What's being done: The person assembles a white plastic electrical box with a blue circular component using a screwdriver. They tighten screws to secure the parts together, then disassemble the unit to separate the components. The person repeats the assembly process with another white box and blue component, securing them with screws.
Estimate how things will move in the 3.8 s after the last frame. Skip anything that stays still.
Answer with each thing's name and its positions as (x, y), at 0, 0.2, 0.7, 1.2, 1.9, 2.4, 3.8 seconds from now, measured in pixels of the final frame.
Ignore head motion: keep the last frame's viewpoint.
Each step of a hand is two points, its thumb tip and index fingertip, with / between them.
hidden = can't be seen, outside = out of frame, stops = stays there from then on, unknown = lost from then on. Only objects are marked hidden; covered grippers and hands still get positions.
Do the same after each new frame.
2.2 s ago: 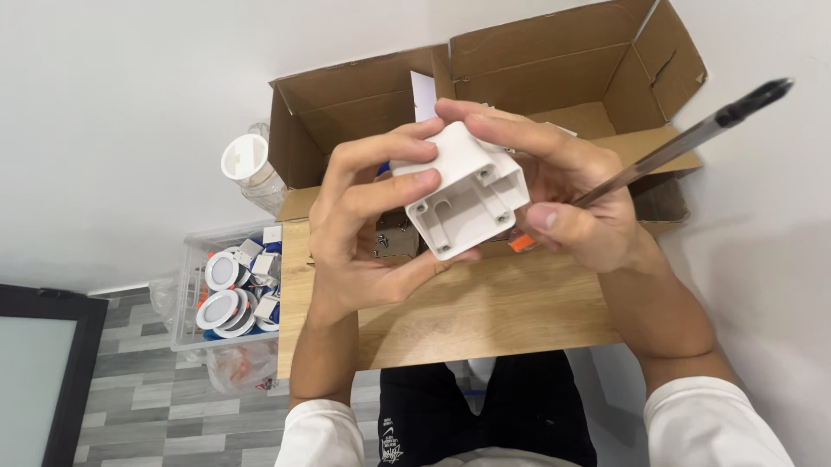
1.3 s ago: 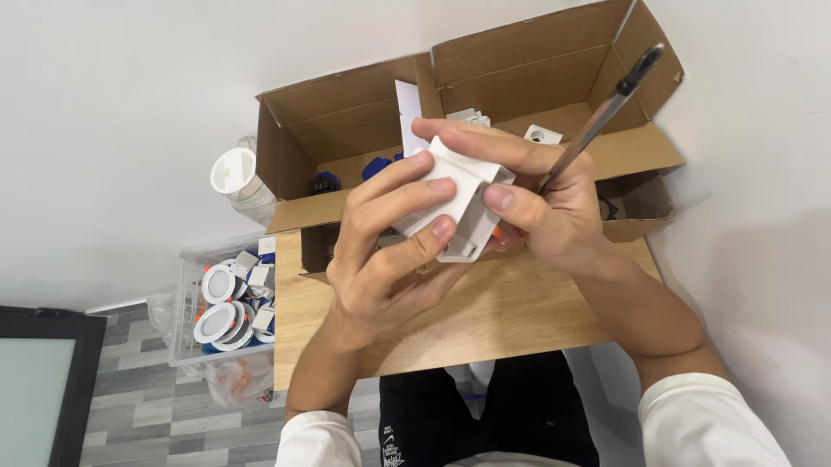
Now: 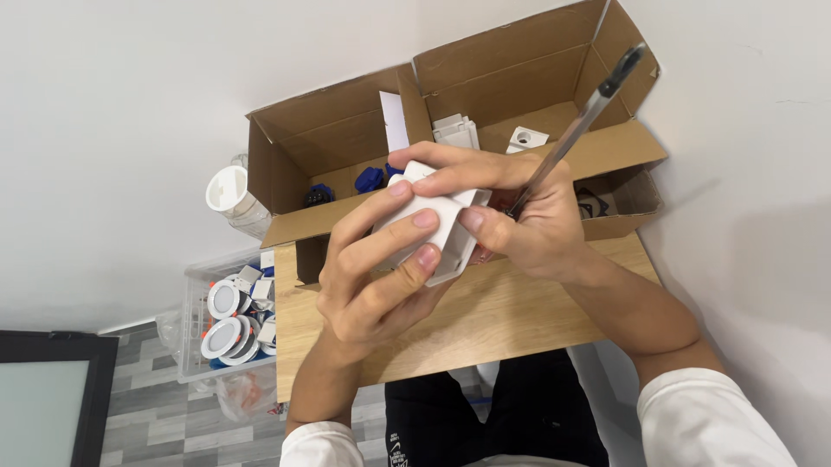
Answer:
orange-handled screwdriver: (543, 173) (539, 171) (539, 180) (554, 202) (539, 209) (484, 213) (515, 123)
empty white plastic box housing: (439, 223) (436, 223) (427, 238) (424, 179) (390, 180) (408, 189) (505, 119)
left hand: (462, 250)/(430, 253) (461, 249)/(424, 252) (453, 272)/(387, 238) (425, 274)/(361, 155) (426, 230)/(355, 143) (426, 222)/(390, 166) (404, 208)/(364, 151)
right hand: (466, 212)/(423, 190) (456, 211)/(417, 178) (471, 210)/(412, 181) (441, 231)/(454, 133) (428, 238)/(437, 146) (426, 242)/(416, 136) (514, 131)/(494, 122)

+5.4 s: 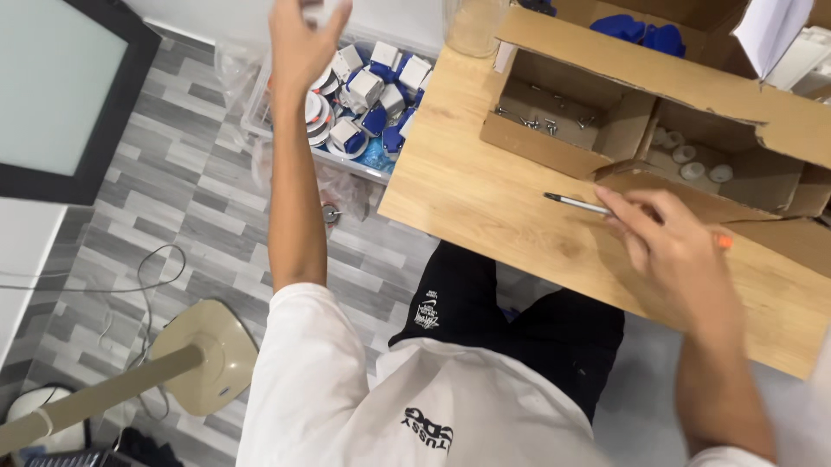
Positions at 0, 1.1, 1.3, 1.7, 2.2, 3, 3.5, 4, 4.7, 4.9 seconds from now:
orange-handled screwdriver: (626, 217) (671, 246) (672, 252) (693, 258) stops
white electrical box with blue cover: (345, 135) (361, 116) (381, 168) (561, 239) (600, 267) (602, 263) (602, 263) (601, 264) stops
small white threaded cap: hidden hidden (372, 164) (534, 227) (578, 263) (585, 262) stops
left hand: (346, 20)/(327, 3) (373, 132)/(345, 97) (406, 187)/(360, 137) (579, 272)/(553, 196) (624, 309)/(615, 236) (621, 285)/(620, 251) (618, 285)/(612, 263) (613, 284)/(617, 257) (615, 287)/(626, 245) (608, 280)/(637, 253)
right hand: (617, 222)/(602, 192) (659, 240)/(653, 230) (662, 245)/(662, 237) (577, 294)/(625, 241) (575, 291)/(613, 246) stops

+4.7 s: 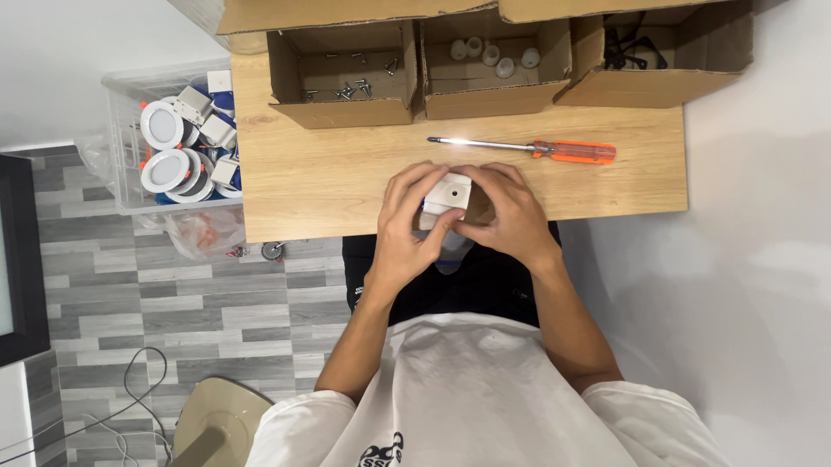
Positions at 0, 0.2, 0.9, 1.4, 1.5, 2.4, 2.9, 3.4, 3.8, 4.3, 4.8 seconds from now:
orange-handled screwdriver: (522, 147) (522, 147) (522, 147) (522, 147) (522, 147) (558, 151) (570, 202) (559, 200) (555, 210) stops
white electrical box with blue cover: (445, 196) (446, 198) (445, 196) (443, 197) (445, 196) (423, 173) (431, 176) stops
small white threaded cap: (453, 193) (453, 193) (426, 161) (458, 96) (466, 81) stops
left hand: (462, 209)/(446, 167) (453, 206)/(458, 170) (450, 166)/(424, 175) (463, 120)/(455, 114) (471, 172)/(470, 162) (430, 208)/(433, 142) (463, 199)/(425, 157) (462, 197)/(429, 153) stops
right hand: (447, 221)/(458, 168) (448, 221)/(460, 169) (446, 223)/(458, 170) (445, 231)/(458, 167) (454, 230)/(472, 166) (614, 170)/(627, 154) (647, 205)/(641, 199) (631, 204)/(628, 198) (614, 205)/(608, 216) (590, 227)/(601, 214) (595, 221)/(602, 212)

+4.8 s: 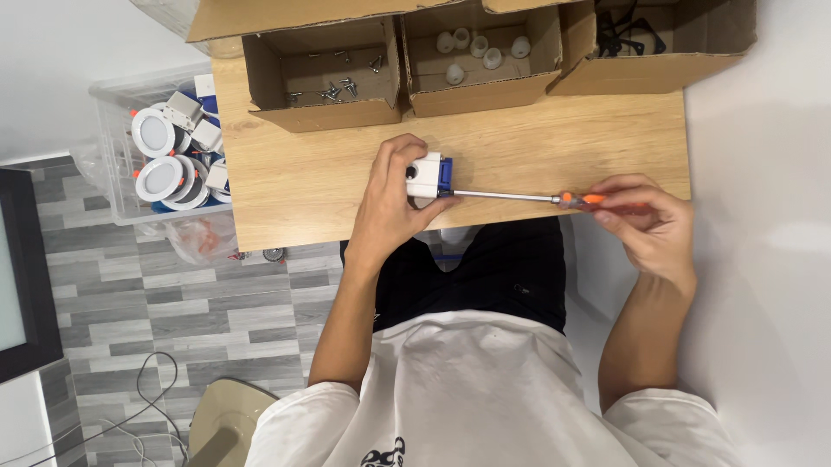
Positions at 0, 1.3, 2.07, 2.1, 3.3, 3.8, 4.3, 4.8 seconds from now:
left hand: (460, 198)/(425, 152) (442, 200)/(427, 152) stops
right hand: (597, 213)/(605, 205) (594, 218)/(608, 203) (598, 214)/(602, 186) (607, 202)/(600, 191) (611, 198)/(600, 197) (603, 223)/(615, 205) (601, 214)/(617, 203) (602, 214)/(614, 204)

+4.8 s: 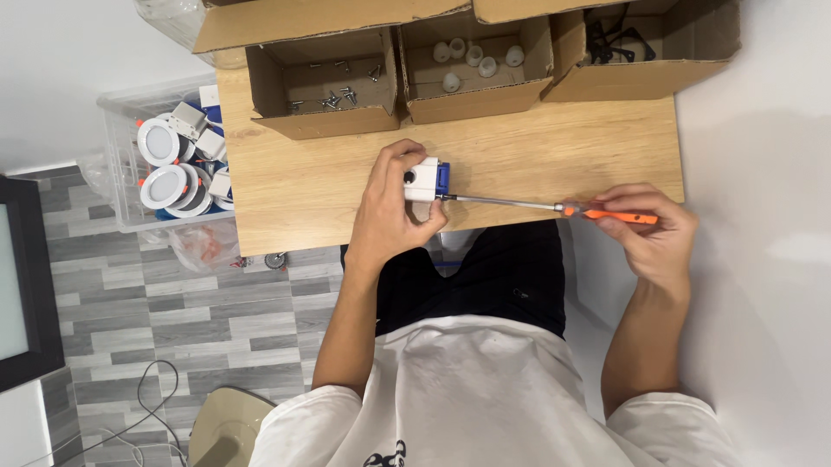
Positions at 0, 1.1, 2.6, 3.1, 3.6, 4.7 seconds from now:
orange-handled screwdriver: (554, 208) (563, 212) (587, 194) (576, 202) (561, 205) (553, 210)
left hand: (438, 200)/(422, 158) (444, 203)/(444, 198) (448, 203)/(430, 165) (441, 208)/(435, 187) (446, 209)/(447, 178) (456, 211)/(448, 177)
right hand: (598, 218)/(608, 208) (611, 229)/(620, 221) (651, 213)/(657, 201) (642, 213)/(646, 202) (623, 213)/(628, 202) (608, 202)/(603, 190)

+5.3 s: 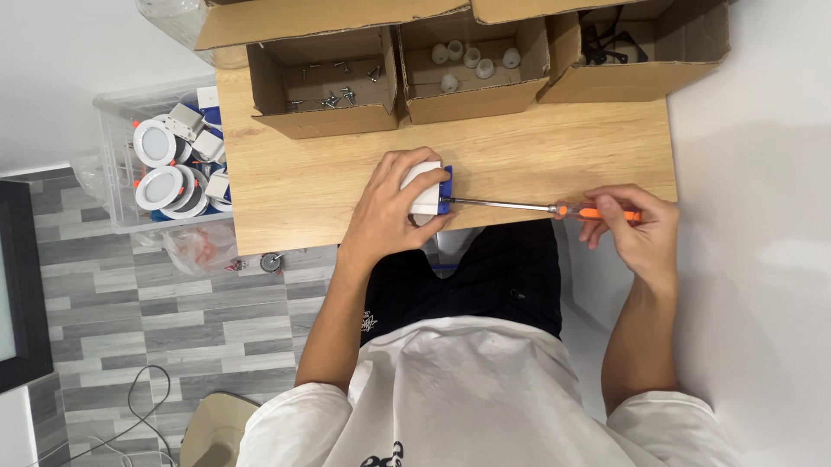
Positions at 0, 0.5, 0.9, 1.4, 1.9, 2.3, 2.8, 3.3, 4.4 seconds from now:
left hand: (453, 210)/(445, 176) (453, 209)/(444, 174) (443, 206)/(445, 176) stops
right hand: (600, 198)/(591, 197) (585, 225)/(602, 202) (592, 214)/(599, 201) (603, 200)/(594, 200) (608, 195)/(594, 198) (594, 221)/(612, 205) (599, 217)/(613, 197) (602, 213)/(606, 207) (592, 220)/(602, 209)

